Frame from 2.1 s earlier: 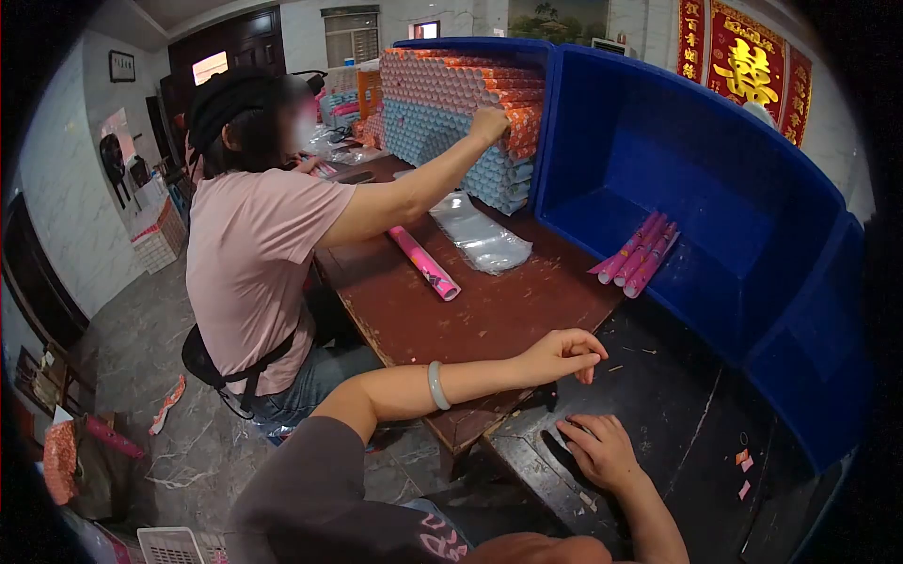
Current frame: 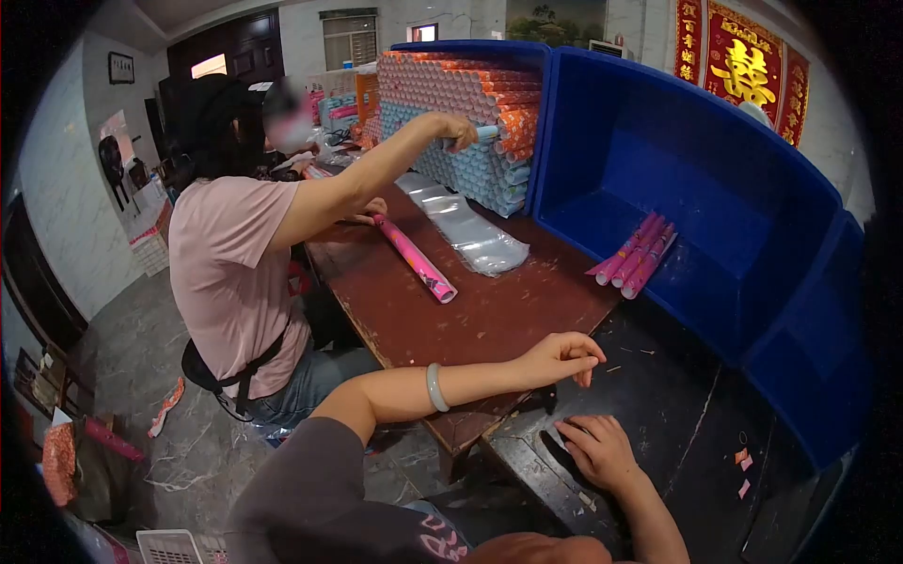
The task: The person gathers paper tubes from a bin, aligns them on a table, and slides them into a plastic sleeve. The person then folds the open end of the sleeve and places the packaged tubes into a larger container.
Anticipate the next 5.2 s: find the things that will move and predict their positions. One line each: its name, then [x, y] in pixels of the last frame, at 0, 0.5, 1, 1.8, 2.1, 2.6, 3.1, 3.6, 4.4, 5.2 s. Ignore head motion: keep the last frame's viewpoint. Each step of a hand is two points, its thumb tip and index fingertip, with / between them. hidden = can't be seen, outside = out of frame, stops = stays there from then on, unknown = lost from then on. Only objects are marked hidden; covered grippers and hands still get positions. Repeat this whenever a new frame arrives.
left hand: [594, 361]/[602, 361] [593, 360]/[602, 360] [594, 361]/[603, 360] [599, 366]/[606, 365] [596, 364]/[604, 362] [595, 361]/[604, 360] [595, 362]/[602, 360] [594, 361]/[603, 360] [452, 388]/[465, 372] [417, 314]/[418, 292]
right hand: [569, 445]/[560, 426] [568, 446]/[559, 427] [569, 445]/[560, 426] [569, 444]/[557, 425] [567, 445]/[557, 424] [568, 445]/[558, 425] [567, 445]/[557, 425] [566, 447]/[557, 425] [434, 293]/[460, 256] [454, 314]/[465, 292]

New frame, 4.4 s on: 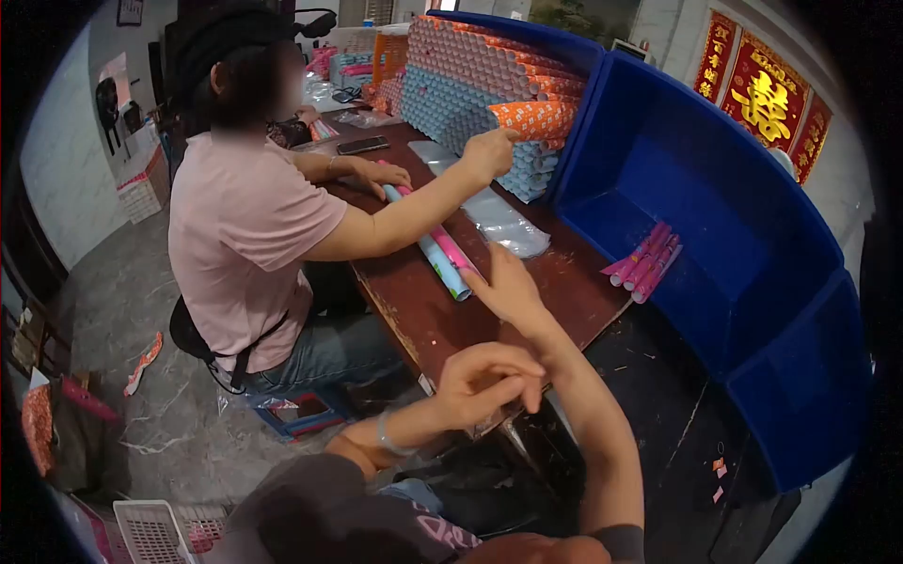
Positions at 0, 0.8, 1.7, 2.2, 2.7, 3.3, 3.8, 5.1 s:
bundle of pink, blue and orange paper tubes: [435, 244] [441, 236] [542, 344] [541, 347] [530, 326] [502, 315] [499, 322] [500, 314]
left hand: [519, 385]/[538, 371] [450, 295]/[453, 272] [537, 375]/[547, 338] [535, 374]/[544, 338] [520, 345]/[535, 311] [485, 333]/[498, 297] [472, 337]/[477, 334] [496, 318]/[497, 296]
right hand: [464, 274]/[492, 239] [476, 296]/[489, 275] [575, 420]/[598, 378] [591, 437]/[614, 402] [574, 403]/[595, 375] [547, 398]/[564, 370] [547, 387]/[564, 359] [553, 401]/[571, 358]

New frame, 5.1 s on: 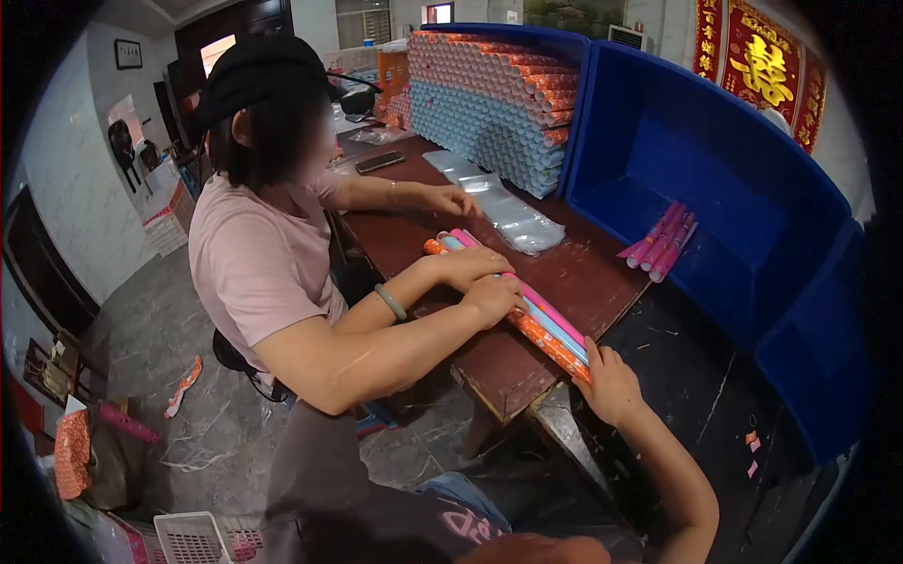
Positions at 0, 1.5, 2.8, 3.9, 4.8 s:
bundle of pink, blue and orange paper tubes: [519, 302] [544, 323] [536, 314] [529, 309] [525, 310]
left hand: [517, 307]/[517, 287] [517, 328]/[529, 290] [511, 323]/[523, 287] [506, 316]/[506, 281] [502, 319]/[507, 284]
right hand: [577, 382]/[591, 339] [617, 426]/[634, 379] [609, 416]/[627, 370] [604, 412]/[621, 367] unknown

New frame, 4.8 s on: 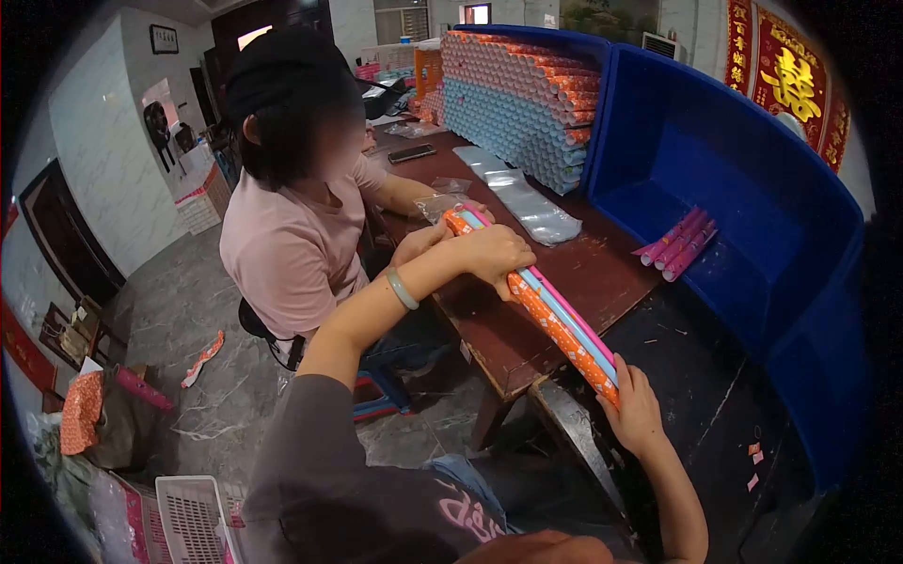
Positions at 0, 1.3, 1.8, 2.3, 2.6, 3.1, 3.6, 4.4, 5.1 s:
bundle of pink, blue and orange paper tubes: [533, 292] [617, 385] [640, 418] [641, 422] [626, 415] [611, 398] [617, 417] [637, 444] [634, 435]
clear plastic sleeve: [440, 206] [440, 206] [440, 206] [635, 356] [705, 447] [683, 425] [699, 428] [718, 460] [703, 425]
left hand: [511, 299]/[518, 266] [592, 400]/[610, 360] [602, 438]/[648, 381] [603, 420]/[643, 394] [638, 508]/[685, 474] [627, 505]/[660, 482] [607, 458]/[643, 421] [613, 460]/[655, 412] [613, 453]/[651, 402]

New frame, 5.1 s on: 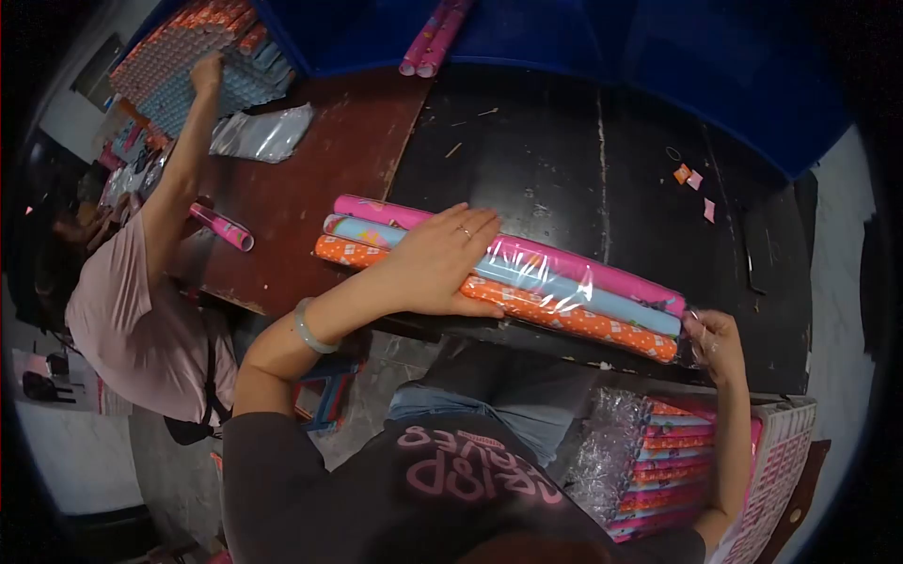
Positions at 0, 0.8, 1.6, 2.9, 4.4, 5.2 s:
bundle of pink, blue and orange paper tubes: [504, 272] [492, 269] [500, 274] [547, 394] hidden hidden
clear plastic sleeve: [519, 276] [509, 276] [513, 278] [527, 375] hidden hidden
left hand: [495, 308]/[493, 221] [495, 313]/[492, 226] [491, 314]/[498, 228] [494, 388]/[524, 370] [573, 479]/[582, 471] [341, 305]/[340, 278]
right hand: [687, 323]/[680, 322] [676, 337]/[680, 348] [663, 364]/[667, 377] [565, 531]/[560, 527] [613, 527]/[607, 511] [529, 410]/[517, 391]

